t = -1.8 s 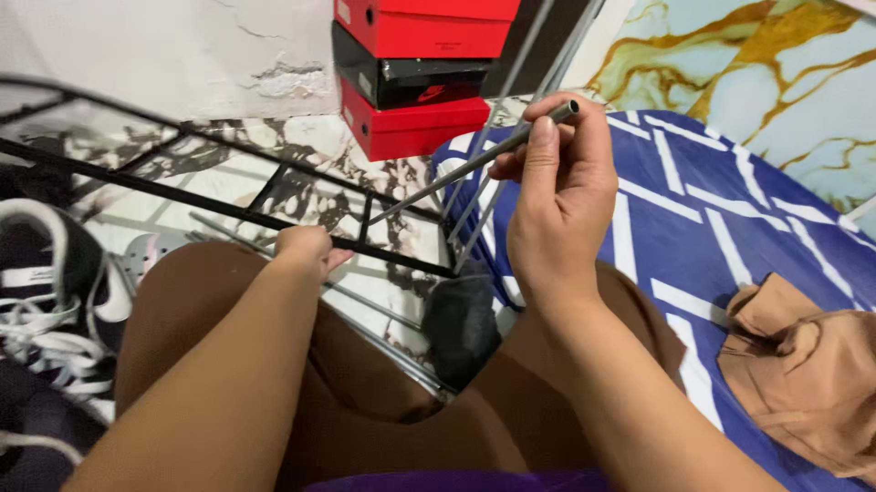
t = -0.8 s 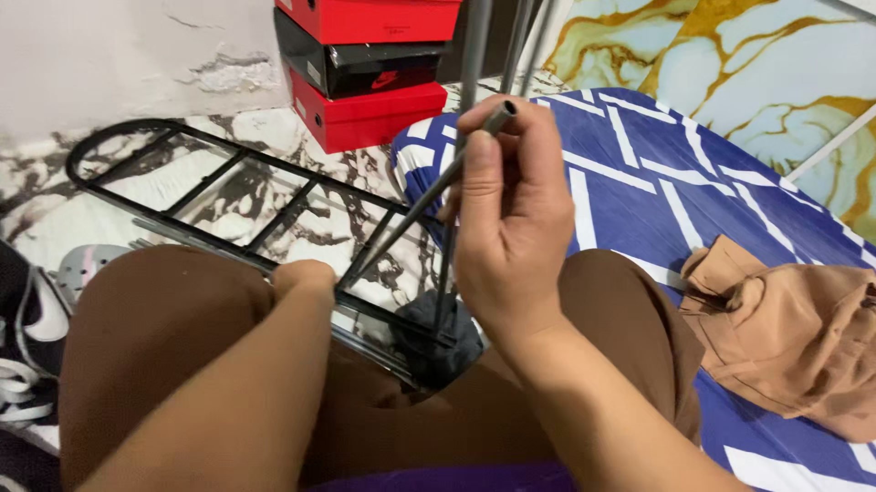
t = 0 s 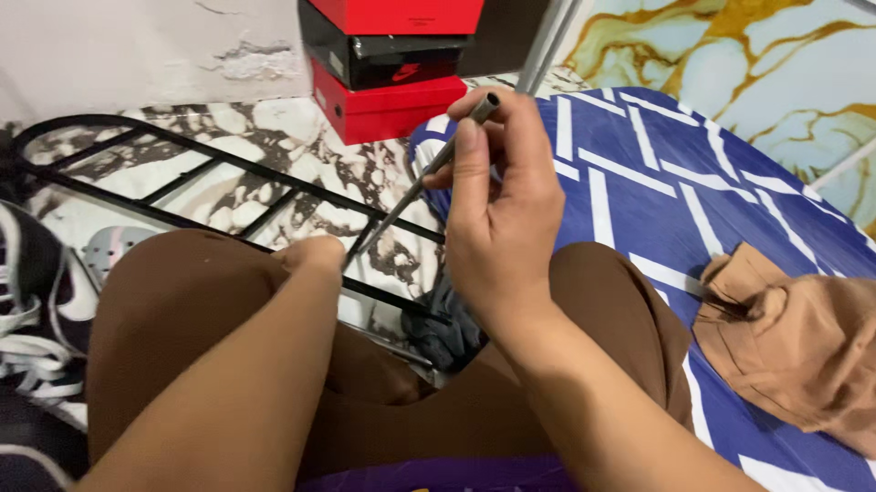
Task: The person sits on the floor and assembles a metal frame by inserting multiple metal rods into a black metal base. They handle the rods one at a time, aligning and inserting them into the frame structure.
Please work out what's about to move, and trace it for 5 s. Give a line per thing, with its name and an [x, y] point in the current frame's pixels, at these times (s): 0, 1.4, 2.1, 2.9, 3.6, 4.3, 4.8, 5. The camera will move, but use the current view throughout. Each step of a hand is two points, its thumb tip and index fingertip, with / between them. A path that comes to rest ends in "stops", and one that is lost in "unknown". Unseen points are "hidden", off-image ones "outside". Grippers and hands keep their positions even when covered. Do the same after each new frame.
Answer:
gray metal rod: [418, 189] [351, 111] [334, 108] [323, 111] [322, 115] [305, 133] [319, 113] [319, 113]
gray metal rod: hidden hidden hidden hidden hidden hidden [303, 246] [272, 183]
left hand: [311, 271]/[304, 268] [304, 263]/[302, 259] [305, 269]/[301, 268] outside/[308, 15] outside/[305, 28] outside/[343, 30] [286, 40]/[267, 69] [299, 158]/[216, 147]
right hand: [464, 128]/[453, 119] [349, 72]/[348, 81] [316, 82]/[320, 90] [304, 125]/[294, 130] [299, 120]/[294, 127] [371, 346]/[367, 339] [402, 262]/[397, 262] [408, 230]/[425, 255]

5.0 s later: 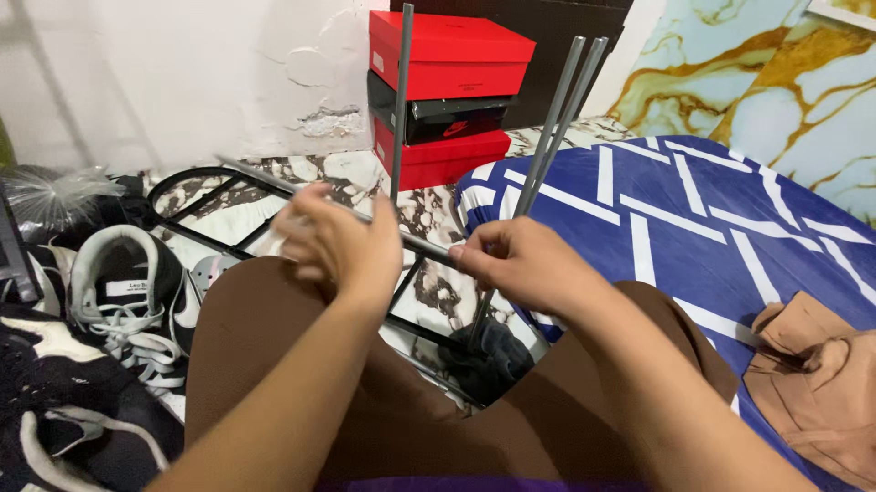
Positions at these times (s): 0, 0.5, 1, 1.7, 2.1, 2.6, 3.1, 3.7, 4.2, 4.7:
gray metal rod: [359, 216] [440, 127] [441, 125] [433, 141] [432, 141] [422, 146] [419, 140] [440, 139] stops
left hand: [375, 199]/[318, 189] [395, 48]/[398, 36] [408, 181]/[413, 174] [423, 193]/[428, 183] [421, 196]/[427, 188] [436, 134]/[445, 144] [433, 105]/[437, 132] [436, 125]/[417, 156] [352, 148]/[386, 167] [328, 209]/[334, 213]
right hand: [460, 256]/[473, 278] [430, 169]/[432, 158] [420, 207]/[423, 193] [415, 220]/[420, 206] [414, 225]/[418, 210] [413, 227]/[413, 217] [411, 231]/[410, 223] [417, 246]/[418, 235] [411, 354]/[405, 347] [462, 345]/[455, 342]

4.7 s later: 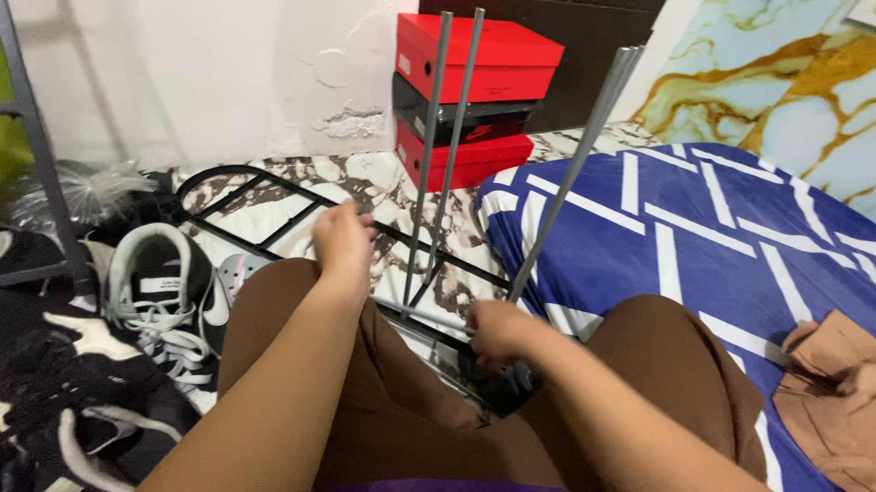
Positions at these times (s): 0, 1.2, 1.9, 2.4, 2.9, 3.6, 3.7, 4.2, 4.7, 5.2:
gray metal rod: [418, 314] [521, 83] [500, 103] [499, 112] [491, 113] [493, 123] stops
gray metal rod: hidden hidden hidden hidden hidden hidden hidden hidden [429, 333] [365, 216]
gray metal rod: hidden hidden hidden hidden hidden hidden hidden hidden [430, 339] [362, 209]
left hand: [355, 204]/[359, 208] [414, 48]/[412, 57] [460, 132]/[477, 158] [462, 134]/[480, 152] [499, 88]/[500, 118] [454, 135]/[449, 120] [427, 133]/[421, 124] [426, 263]/[402, 256] [413, 266]/[387, 252] [384, 190]/[370, 201]
right hand: [484, 343]/[476, 339] [501, 140]/[498, 140] [467, 165]/[468, 160] [468, 170]/[471, 161] [460, 174]/[466, 171] [474, 190]/[485, 186] [475, 223]/[484, 214] [458, 373]/[448, 360] [466, 356]/[474, 357] [478, 297]/[469, 317]

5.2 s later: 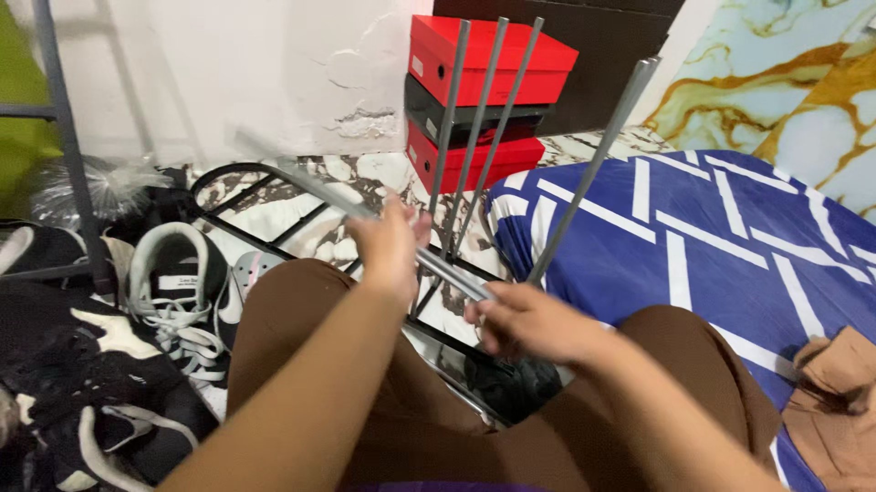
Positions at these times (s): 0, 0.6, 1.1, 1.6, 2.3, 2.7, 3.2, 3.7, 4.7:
gray metal rod: [372, 221] [364, 94] [424, 88] [445, 128] [414, 106] [421, 106] [424, 101] [403, 112] [403, 112]
gray metal rod: [370, 215] [347, 86] [314, 82] [360, 73] [376, 92] [428, 78] [398, 84] [353, 63] [354, 79]
left hand: [393, 195]/[378, 206] [341, 57]/[358, 42] [312, 79]/[322, 74] [347, 73]/[355, 73] [370, 67]/[373, 66] [408, 59]/[408, 85] [372, 70]/[382, 100] [327, 41]/[332, 61] [331, 65]/[346, 82]
right hand: [484, 306]/[474, 326] [347, 148]/[349, 137] [381, 134]/[384, 136] [398, 158]/[398, 158] [384, 146]/[391, 150] [393, 142]/[397, 147] [387, 163]/[385, 172] [330, 60]/[344, 56] [325, 48]/[330, 45]

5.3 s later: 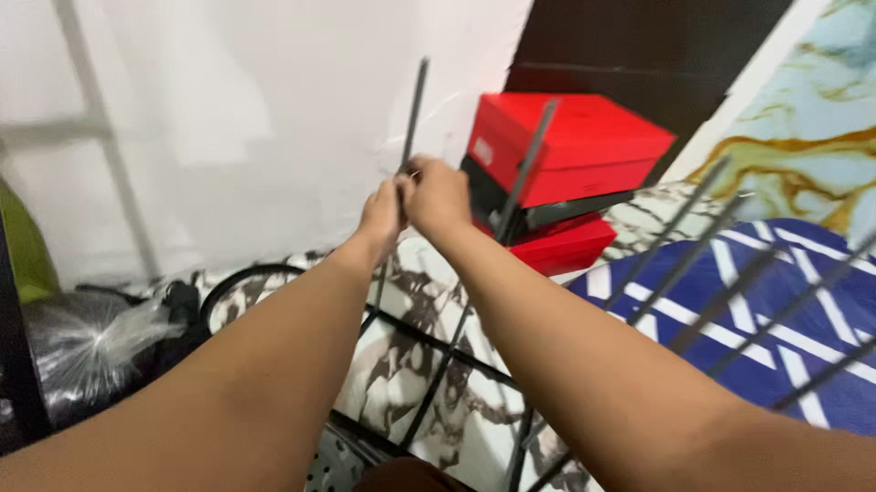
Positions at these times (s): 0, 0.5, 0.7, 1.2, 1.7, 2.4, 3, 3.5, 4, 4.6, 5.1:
bunch of gray metal rods: hidden hidden hidden hidden hidden outside [517, 480] [432, 432] [422, 469] [416, 461] outside
left hand: [390, 180]/[406, 199] [437, 344]/[442, 364] [484, 394]/[486, 426] [522, 449]/[504, 441] [517, 429]/[507, 425] [490, 406]/[478, 396] [474, 375]/[496, 402] [417, 291]/[412, 320] [399, 322]/[395, 342] [346, 297]/[359, 332] [507, 389]/[473, 390]
right hand: [401, 174]/[407, 173] outside outside outside outside outside outside outside outside outside outside

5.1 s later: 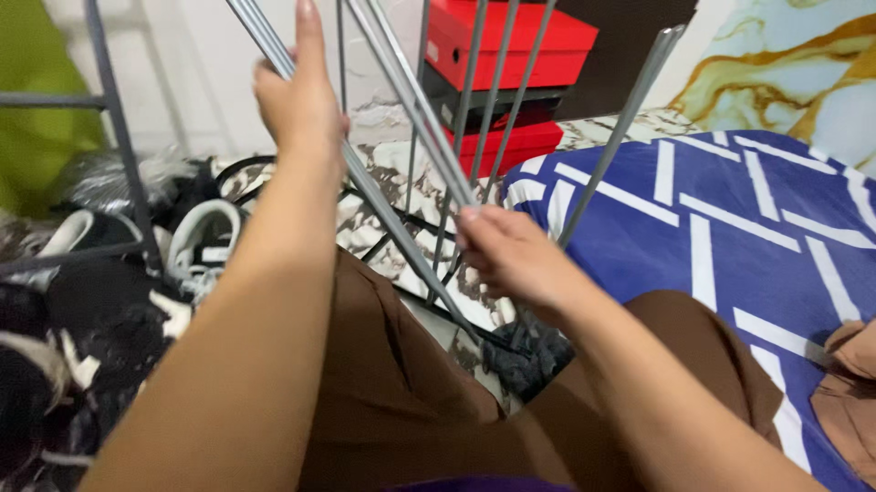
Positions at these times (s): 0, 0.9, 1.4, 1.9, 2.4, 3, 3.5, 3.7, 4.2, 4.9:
bunch of gray metal rods: [339, 148] [267, 84] [239, 96] [184, 54] outside [198, 20] outside outside outside outside
gray metal rod: [418, 109] [386, 62] [353, 75] [329, 54] [296, 72] [295, 63] [283, 38] [280, 29] [265, 28] [271, 34]
left hand: [301, 14]/[312, 61] [261, 32]/[267, 40] [237, 49]/[241, 45] outside/[179, 8] outside outside outside outside outside outside
right hand: [461, 215]/[464, 246] [369, 143]/[369, 134] [344, 84]/[344, 82] [333, 50]/[329, 46] [303, 68]/[299, 63] [296, 59]/[294, 56] [284, 31]/[284, 33] [280, 23]/[279, 27] [255, 3]/[266, 8] [275, 28]/[284, 25]

